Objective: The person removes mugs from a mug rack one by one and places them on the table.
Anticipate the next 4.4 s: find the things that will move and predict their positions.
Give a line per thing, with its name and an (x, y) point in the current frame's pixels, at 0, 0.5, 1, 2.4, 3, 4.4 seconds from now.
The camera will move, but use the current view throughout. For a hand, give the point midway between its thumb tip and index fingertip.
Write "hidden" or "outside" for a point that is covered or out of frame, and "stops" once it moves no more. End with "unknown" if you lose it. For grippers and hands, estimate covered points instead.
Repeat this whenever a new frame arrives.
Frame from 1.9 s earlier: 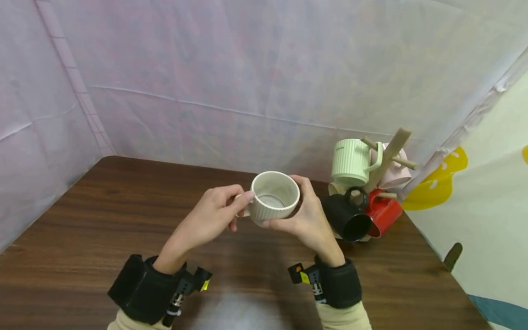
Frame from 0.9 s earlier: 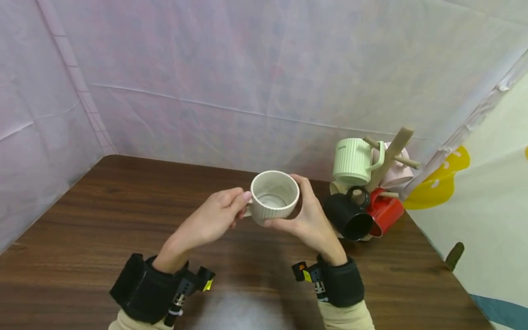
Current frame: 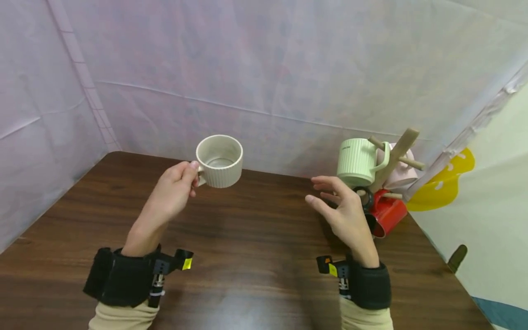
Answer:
white ribbed mug: (219, 161) (189, 157) (177, 160) (156, 177) (147, 181) hidden
left hand: (197, 171) (172, 168) (161, 172) (149, 188) (142, 193) unknown
right hand: (308, 189) (297, 201) (350, 183) (379, 189) (378, 188) unknown

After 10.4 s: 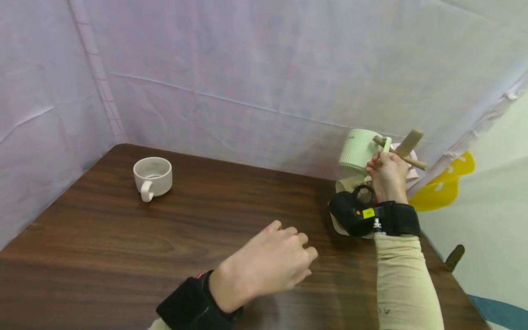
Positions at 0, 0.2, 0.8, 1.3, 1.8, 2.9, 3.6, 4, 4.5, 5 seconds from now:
light green ribbed mug: (361, 150) (360, 146) (357, 143) (348, 140) (345, 148) (327, 170) (315, 175) (304, 179) (282, 186) (267, 191)
left hand: (307, 266) (304, 258) (291, 226) (286, 202) (274, 209) (268, 205) (249, 183) (236, 172) (233, 177) (242, 190)
right hand: (376, 152) (375, 149) (369, 147) (365, 146) (367, 160) (364, 185) (350, 184) (339, 185) (320, 189) (305, 194)

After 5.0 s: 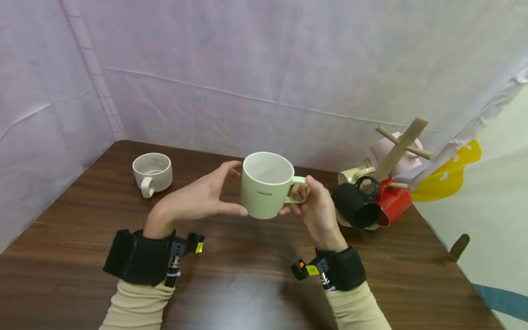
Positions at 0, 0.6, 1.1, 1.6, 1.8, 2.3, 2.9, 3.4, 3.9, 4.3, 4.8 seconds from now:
light green ribbed mug: (267, 185) (259, 187) (255, 190) (255, 189) (256, 189) (256, 188) (256, 184) (253, 180) (237, 169) (228, 164) (216, 162)
left hand: (242, 184) (245, 184) (249, 185) (250, 183) (250, 183) (252, 183) (252, 179) (247, 173) (232, 162) (224, 158) (212, 157)
right hand: (305, 187) (297, 190) (289, 195) (290, 195) (291, 195) (291, 195) (291, 187) (301, 179) (302, 184) (303, 190) (310, 192)

